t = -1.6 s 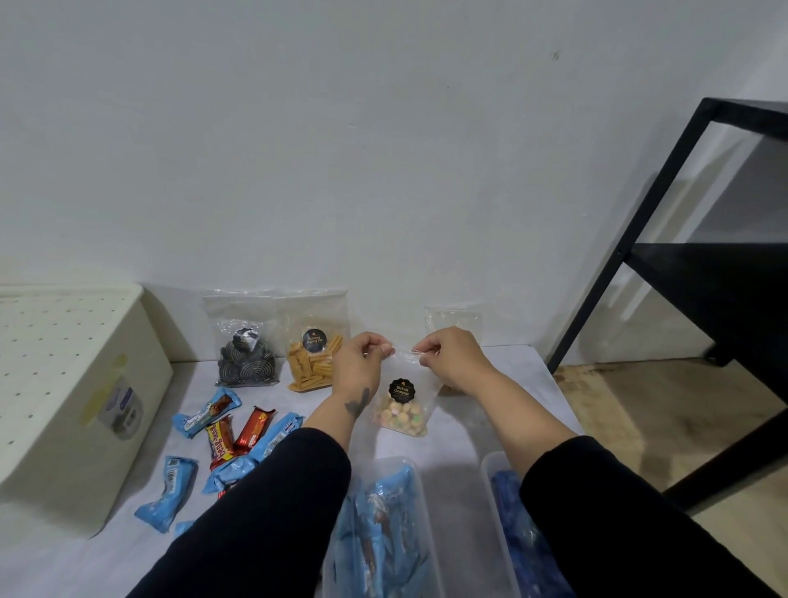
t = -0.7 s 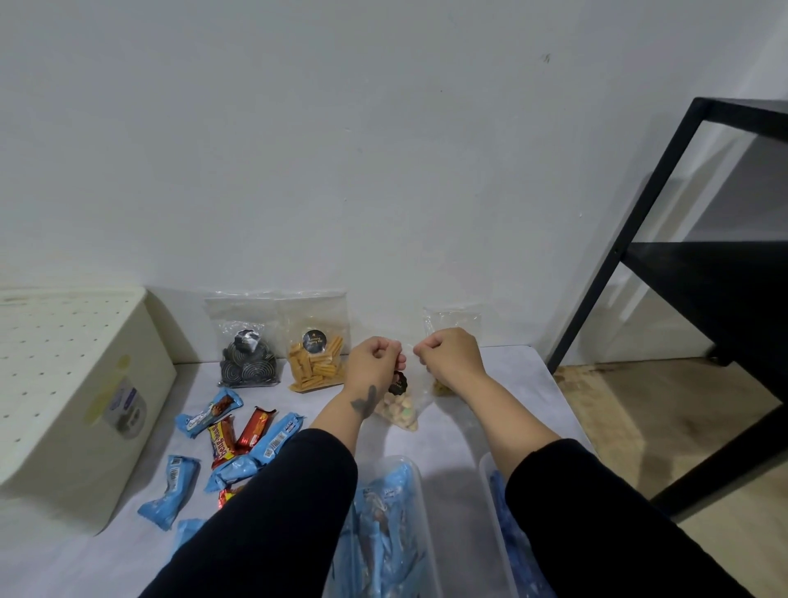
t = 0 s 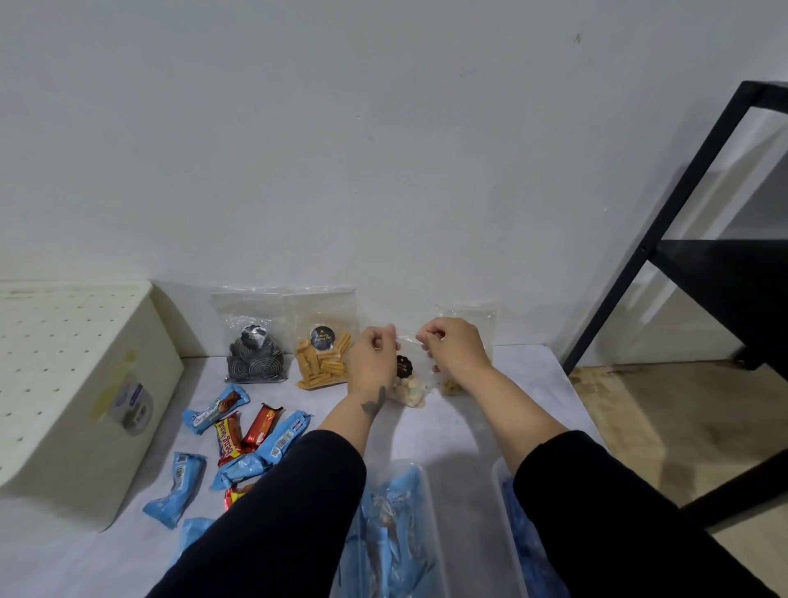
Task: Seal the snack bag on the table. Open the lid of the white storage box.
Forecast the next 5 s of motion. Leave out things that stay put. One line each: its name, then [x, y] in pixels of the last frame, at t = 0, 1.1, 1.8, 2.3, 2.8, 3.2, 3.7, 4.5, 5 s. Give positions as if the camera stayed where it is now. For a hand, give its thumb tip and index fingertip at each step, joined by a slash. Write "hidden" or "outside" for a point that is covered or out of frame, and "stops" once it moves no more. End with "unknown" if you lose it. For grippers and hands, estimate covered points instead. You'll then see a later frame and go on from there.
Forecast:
clear bag of pastel snacks: [410, 375] [412, 380] [416, 381] [403, 371] [401, 351] [397, 346] stops
white perforated box lid: [49, 355] [49, 355] [49, 355] [49, 355] [49, 355] [49, 355] [49, 355] [49, 355] [102, 366]
left hand: [386, 323]/[395, 337] [390, 333]/[395, 336] [405, 332]/[412, 343] [375, 341]/[371, 341] [381, 343]/[362, 322] [371, 346]/[367, 326] [168, 403]/[195, 386] outside outside
right hand: [423, 336]/[417, 343] [404, 338]/[406, 340] [423, 336]/[416, 345] [432, 346]/[421, 341] [424, 320]/[432, 308] [411, 339]/[412, 330] [274, 398]/[284, 387] outside/[41, 375] [7, 347]/[104, 320]

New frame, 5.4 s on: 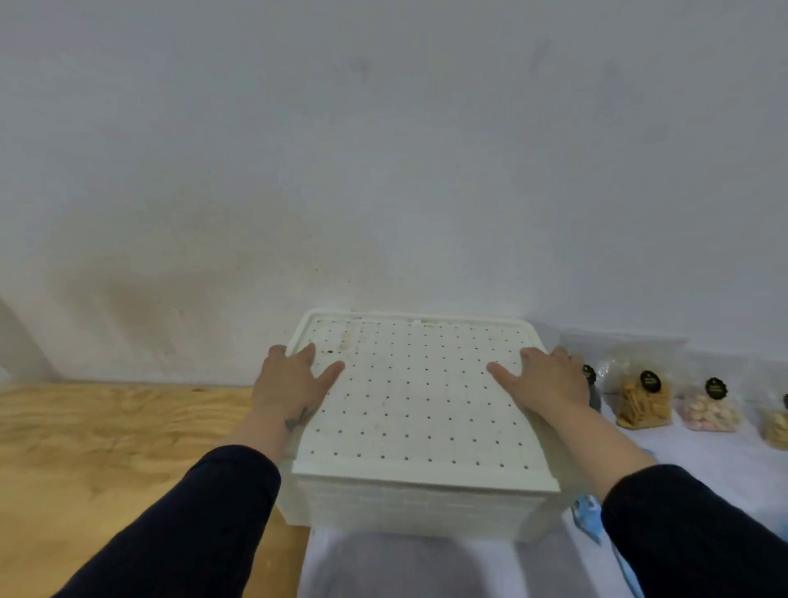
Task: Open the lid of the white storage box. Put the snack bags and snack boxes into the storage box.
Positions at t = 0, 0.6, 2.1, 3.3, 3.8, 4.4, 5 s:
white perforated box lid: [421, 395] [430, 340] outside [321, 561] stops
clear bag of dark cookies: [590, 376] [590, 376] [590, 376] [590, 376] [590, 381] [618, 376] [519, 297]
clear bag of orange stick snacks: [646, 391] [646, 391] [646, 391] [646, 391] [644, 389] [662, 379] [567, 294]
left hand: [339, 359]/[309, 344] [343, 318]/[297, 299] outside [659, 479]/[638, 450] [588, 401]/[569, 363] [581, 389]/[593, 352] [479, 311]/[484, 261]
right hand: [492, 363]/[526, 363] [524, 317]/[571, 306] outside [698, 508]/[683, 476] [653, 412]/[649, 365] [661, 401]/[671, 348] [565, 317]/[580, 249]

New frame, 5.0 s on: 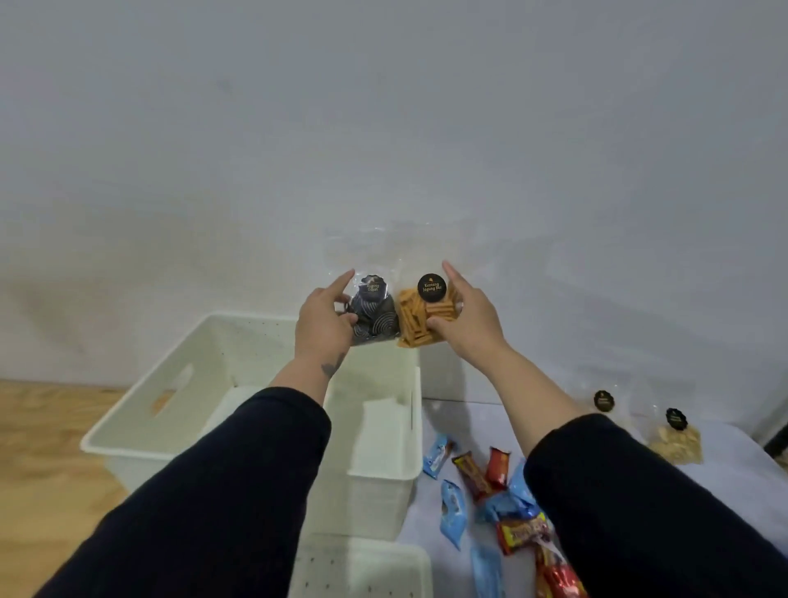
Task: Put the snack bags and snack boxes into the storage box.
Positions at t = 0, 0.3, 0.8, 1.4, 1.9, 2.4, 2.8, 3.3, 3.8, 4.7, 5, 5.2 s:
clear bag of pastel snacks: [605, 401] [605, 401] [605, 401] [605, 401] [605, 401] [605, 401] [605, 401] [605, 401] [609, 408] [619, 409] [531, 402] [422, 364]
clear bag of dark cookies: [371, 302] [270, 348] [258, 376] [252, 377] [248, 380] stops
clear bag of orange stick snacks: [427, 302] [316, 344] [298, 375] [288, 382] stops
clear bag of yellow snacks: [675, 429] [675, 429] [675, 429] [675, 429] [675, 429] [675, 429] [675, 429] [675, 429] [671, 427] [709, 424] [628, 414] [527, 379]
left hand: [345, 315]/[351, 269] [241, 357]/[256, 315] [225, 380]/[248, 349] [238, 393]/[235, 352] [267, 375]/[280, 365] [476, 417]/[486, 393] [646, 511]/[634, 475] [612, 451]/[596, 407] [598, 422]/[596, 384] [592, 439]/[602, 372] [500, 433]/[506, 354] [395, 402]/[396, 322]
right hand: [425, 324]/[442, 260] [313, 362]/[339, 307] [304, 395]/[313, 349] [290, 397]/[305, 354] [315, 394]/[324, 369] [545, 446]/[540, 413] outside/[767, 529] [742, 504]/[717, 468] [683, 440]/[673, 405] [750, 438]/[731, 393] [665, 428]/[647, 377] [557, 388]/[540, 340]

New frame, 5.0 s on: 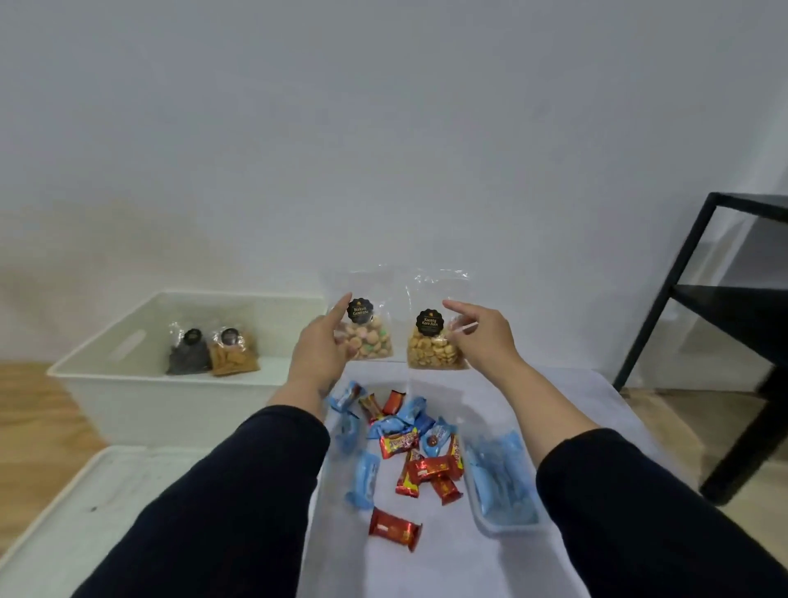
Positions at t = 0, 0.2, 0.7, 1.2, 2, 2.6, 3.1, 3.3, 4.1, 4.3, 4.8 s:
clear bag of pastel snacks: [363, 321] [290, 299] [235, 333] [259, 350] stops
clear bag of yellow snacks: [435, 329] [368, 309] [288, 332] [298, 354] stops
clear tub of light blue snacks: [501, 480] [501, 480] [501, 480] [501, 480] [501, 480] [501, 480] [501, 480] [498, 479] [521, 460] [540, 462] [568, 501]
clear tub of dark blue snacks: [609, 474] [609, 474] [609, 474] [609, 474] [609, 474] [609, 474] [609, 474] [623, 485] [622, 482] [636, 457] [567, 451]
left hand: [346, 345]/[349, 290] [275, 328]/[274, 272] [222, 350]/[228, 312] [246, 369]/[256, 335] [237, 349]/[243, 349] [375, 374]/[380, 368] [498, 503]/[496, 455] [499, 505]/[482, 459] [522, 478]/[503, 438] [545, 483]/[520, 440] [562, 424]/[547, 428]
right hand: [451, 333]/[443, 301] [382, 311]/[373, 280] [297, 325]/[290, 301] [301, 349]/[299, 333] [277, 333]/[276, 325] [423, 381]/[423, 375] [643, 519]/[631, 502] [649, 521]/[643, 500] [646, 499]/[656, 474] [663, 473]/[671, 449] [600, 458]/[604, 430]

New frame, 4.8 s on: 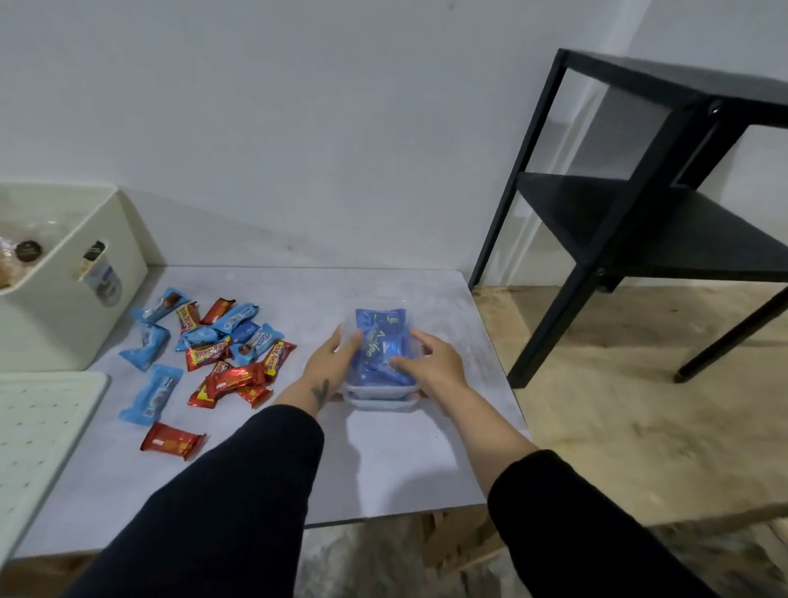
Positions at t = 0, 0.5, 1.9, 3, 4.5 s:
clear tub of light blue snacks: [382, 397] [382, 397] [14, 302] [78, 316] hidden
clear tub of dark blue snacks: [382, 351] [381, 351] outside [31, 280] [29, 274]
left hand: [359, 326]/[357, 330] [364, 344]/[336, 315] outside outside/[2, 254] [211, 361]/[218, 320]
right hand: [392, 357]/[412, 330] [401, 342]/[412, 310] outside/[10, 200] [43, 256]/[90, 211] [223, 382]/[241, 329]

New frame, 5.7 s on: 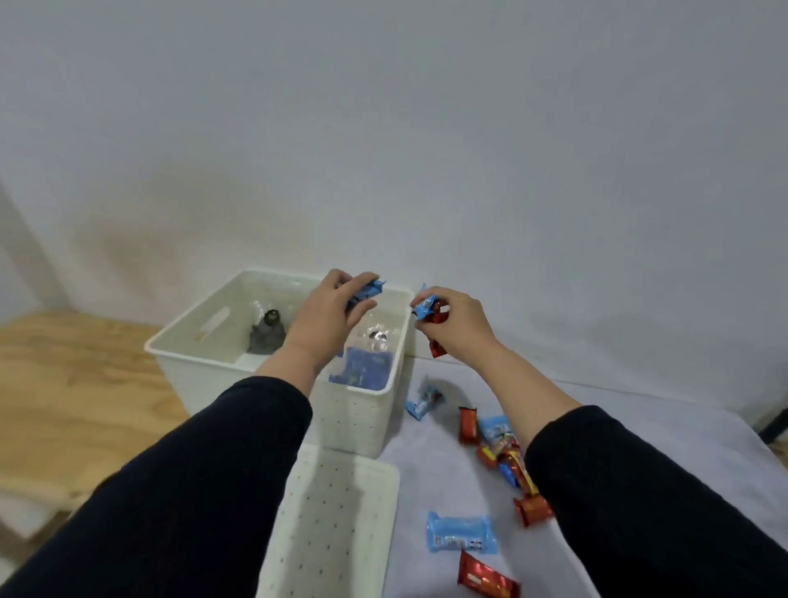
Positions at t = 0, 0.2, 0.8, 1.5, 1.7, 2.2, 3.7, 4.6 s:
handful of mostly blue wrapped snack bars: [361, 293] [289, 289] [273, 375] [273, 375] [273, 375] [273, 375] [273, 375] hidden
handful of red and blue wrapped snack bars: [432, 317] [341, 303] [276, 375] hidden hidden hidden hidden hidden
handful of blue and red wrapped snack bars: hidden hidden hidden hidden hidden [474, 551] [464, 457] [472, 478]
handful of mixed wrapped snack bars: [507, 459] [507, 459] [507, 459] [507, 459] [507, 459] [507, 459] [516, 482] [535, 480]
left hand: [370, 301]/[371, 278] [290, 293]/[293, 272] [267, 354]/[281, 336] [340, 353]/[348, 335] [406, 401]/[415, 380] [470, 545]/[462, 476] [476, 473]/[472, 447] [471, 500]/[463, 457]
right hand: [420, 324]/[411, 308] [330, 314]/[320, 298] [267, 380]/[275, 355] [361, 359]/[366, 342] [434, 424]/[433, 402] [483, 541]/[501, 495] [506, 495]/[514, 469] [540, 493]/[542, 475]

